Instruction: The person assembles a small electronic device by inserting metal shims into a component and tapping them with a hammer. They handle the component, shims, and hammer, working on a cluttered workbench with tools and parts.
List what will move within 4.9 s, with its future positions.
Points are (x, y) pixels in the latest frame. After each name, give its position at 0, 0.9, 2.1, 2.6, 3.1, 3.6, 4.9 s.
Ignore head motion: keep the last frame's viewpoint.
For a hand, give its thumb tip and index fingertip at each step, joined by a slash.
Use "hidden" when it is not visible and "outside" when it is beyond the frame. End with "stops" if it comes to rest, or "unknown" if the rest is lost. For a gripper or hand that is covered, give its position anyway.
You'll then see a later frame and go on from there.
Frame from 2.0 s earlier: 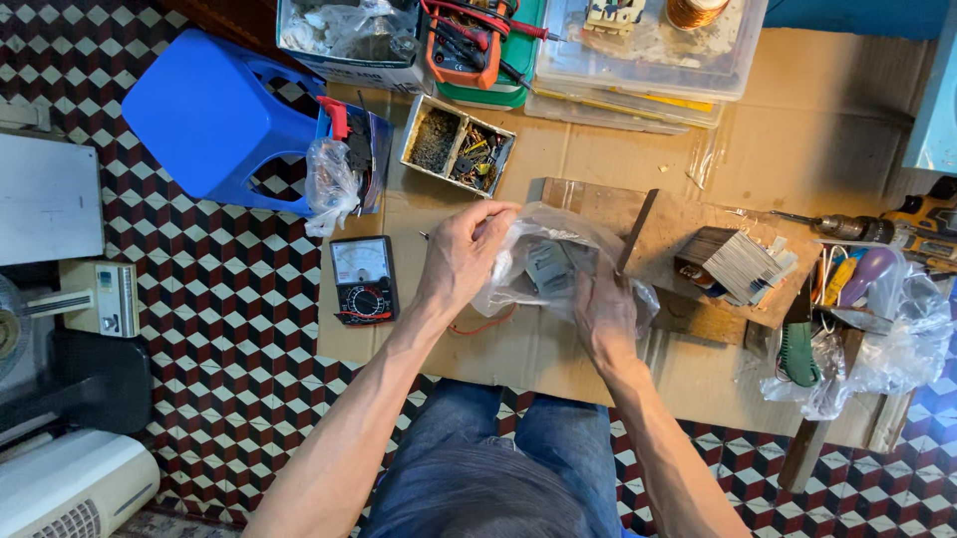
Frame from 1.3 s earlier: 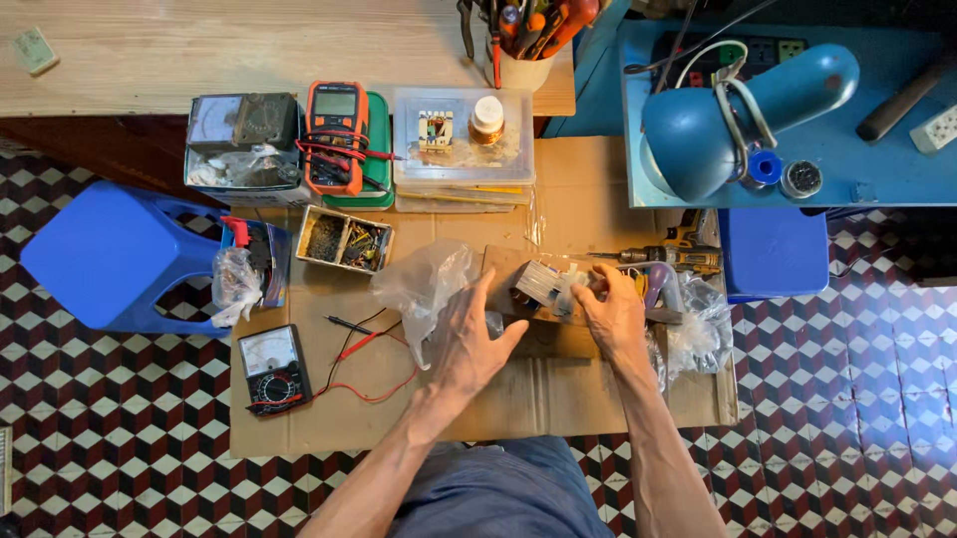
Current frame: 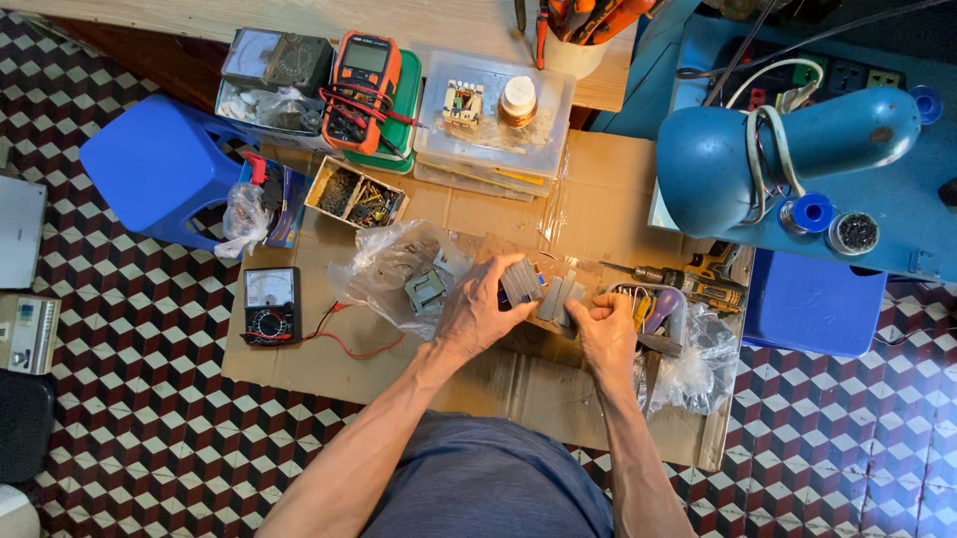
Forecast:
thin metal shim: hidden (580, 304) (539, 317) (537, 321) (536, 319) stops
right hand: (572, 300)/(595, 302) (598, 308)/(596, 310) (546, 331)/(554, 325) (541, 331)/(550, 327) (540, 332)/(552, 330) (540, 335)/(550, 330) (532, 335)/(537, 330)

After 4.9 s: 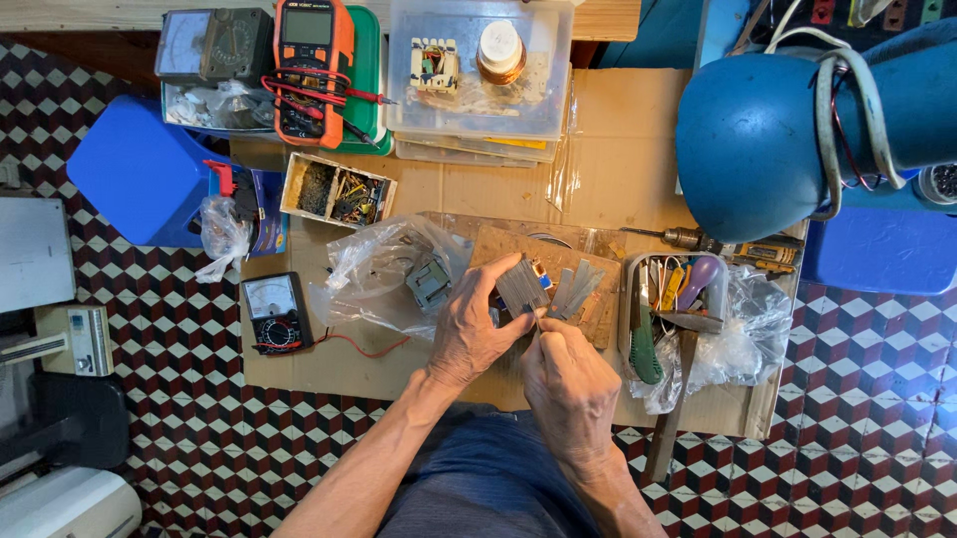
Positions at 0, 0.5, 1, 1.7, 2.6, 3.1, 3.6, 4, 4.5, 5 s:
left hand: (531, 316)/(513, 255) (530, 313)/(513, 253) (534, 311)/(511, 251) (539, 307)/(513, 248) (543, 317)/(513, 246) (396, 306)/(384, 278) (393, 320)/(391, 298) (412, 349)/(409, 330) (424, 355)/(425, 339) (375, 301)/(373, 273)
right hand: (538, 341)/(543, 337) (537, 331)/(545, 318) (536, 318)/(540, 308) (620, 311)/(612, 311) (600, 294)/(608, 297) (521, 364)/(522, 350) (601, 353)/(598, 348) (609, 242)/(630, 201) (633, 207)/(637, 212) (431, 317)/(428, 308)

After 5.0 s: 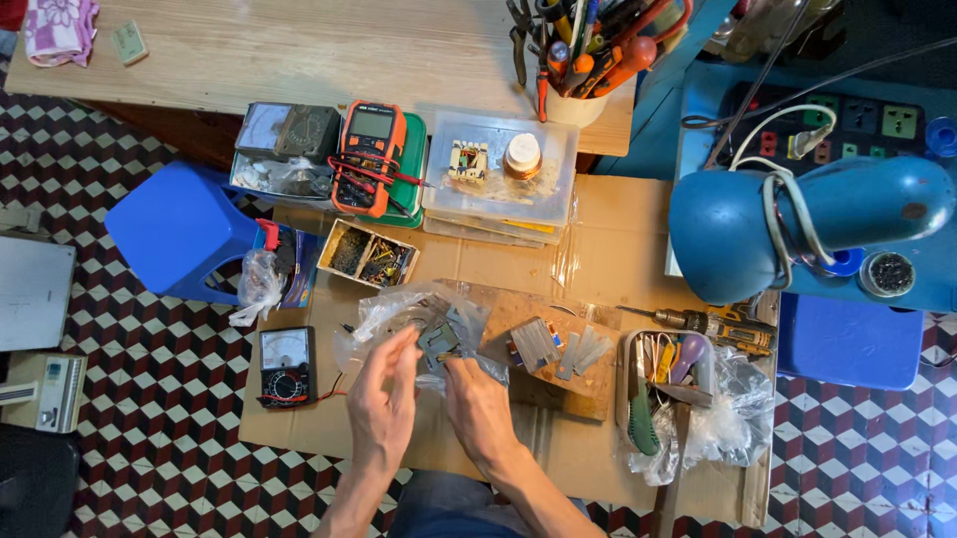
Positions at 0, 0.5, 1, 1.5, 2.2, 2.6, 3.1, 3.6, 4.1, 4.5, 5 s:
thin metal shim: hidden hidden hidden hidden hidden (585, 350) (604, 366) (602, 371) (560, 373) (554, 374) (551, 372)
left hand: (409, 355)/(409, 330) (534, 275)/(545, 260) (541, 277)/(539, 270) (422, 323)/(415, 318) (546, 380)/(513, 303) (548, 358)/(533, 308) (551, 364)/(535, 314) (553, 370)/(530, 318) (547, 374)/(529, 321) stops
right hand: (449, 378)/(447, 369) (489, 434)/(496, 410) (552, 478)/(560, 462) (584, 461)/(586, 448) (598, 329)/(609, 332) (604, 331)/(610, 337) (624, 339)/(622, 341) (609, 378)/(615, 370) (572, 389)/(579, 376) (565, 392)/(572, 380) (561, 390)/(567, 381)

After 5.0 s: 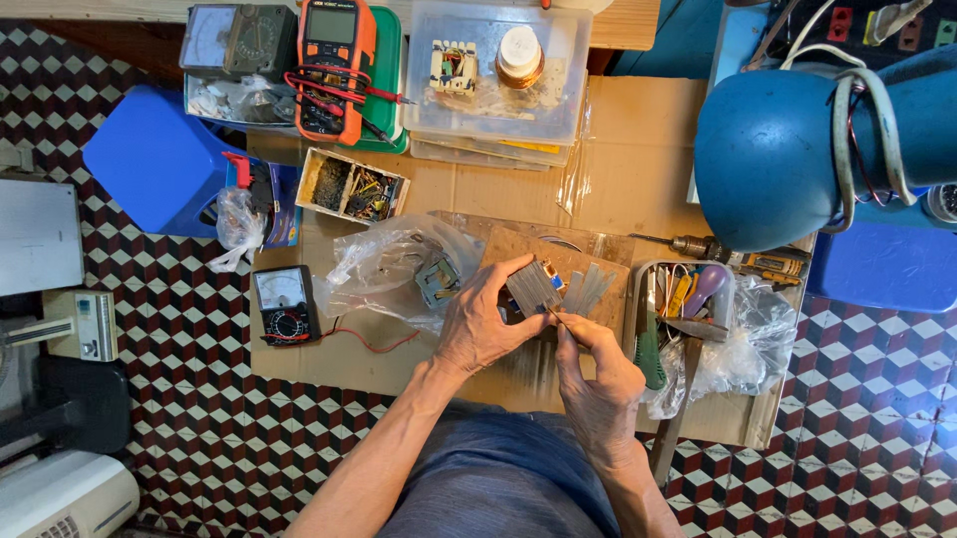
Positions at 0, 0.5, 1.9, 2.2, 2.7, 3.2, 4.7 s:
thin metal shim: hidden hidden hidden hidden hidden (626, 282) (550, 326)
right hand: (562, 331)/(569, 322) (562, 336)/(568, 326) (561, 315)/(559, 320) (560, 308)/(559, 317) (585, 301)/(577, 310) (628, 272)/(626, 279) (552, 348)/(562, 343)

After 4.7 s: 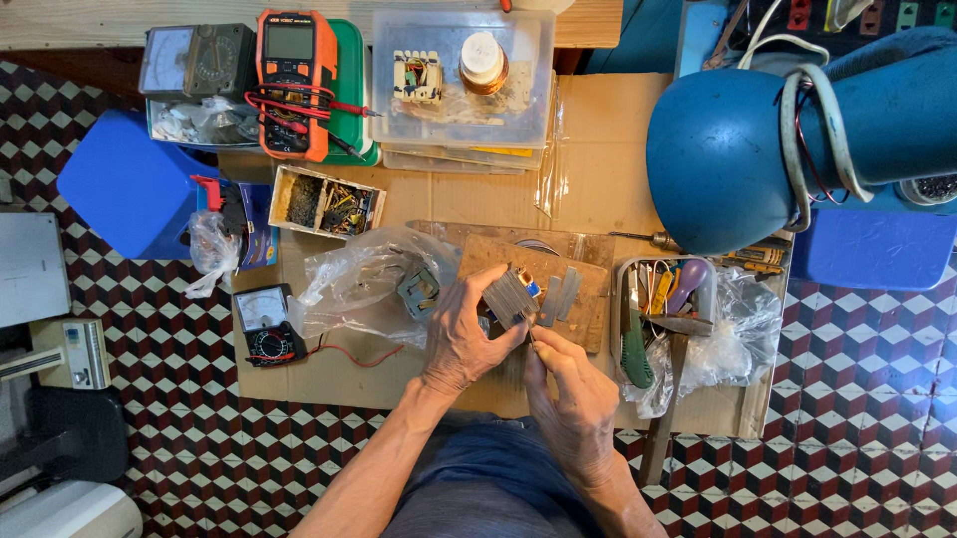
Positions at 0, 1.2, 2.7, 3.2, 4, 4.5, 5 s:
thin metal shim: hidden hidden (572, 273) (576, 305) (542, 326) (535, 326) (532, 328)
right hand: (531, 352)/(540, 346) (536, 320)/(540, 313) (581, 289)/(608, 295) (579, 294)/(599, 296) (552, 336)/(557, 327) (539, 338)/(550, 332) (535, 344)/(544, 338)

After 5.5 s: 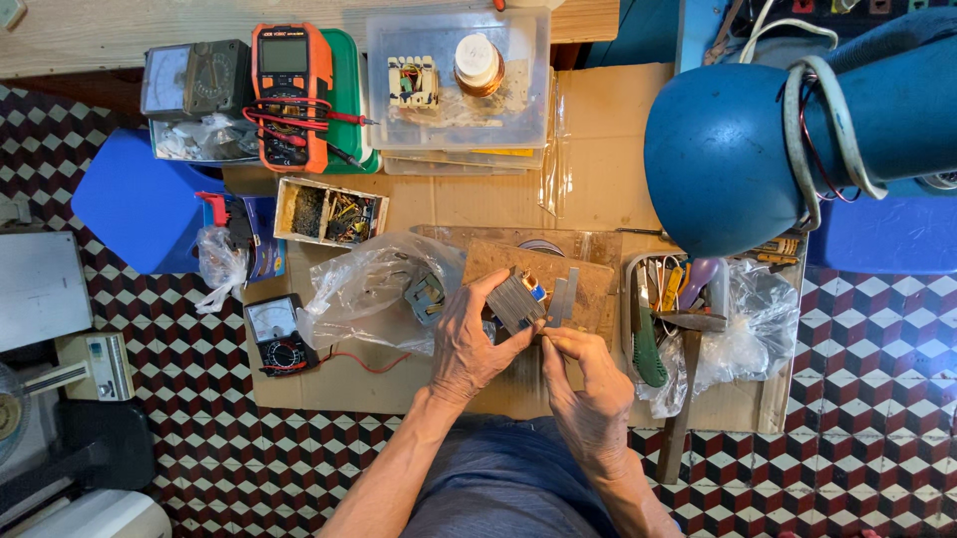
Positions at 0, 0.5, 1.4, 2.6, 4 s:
thin metal shim: hidden hidden hidden (571, 278) (605, 275)
right hand: (548, 344)/(558, 337) (548, 346)/(556, 337) (540, 344)/(548, 337) (534, 319)/(551, 316) (602, 289)/(608, 288)

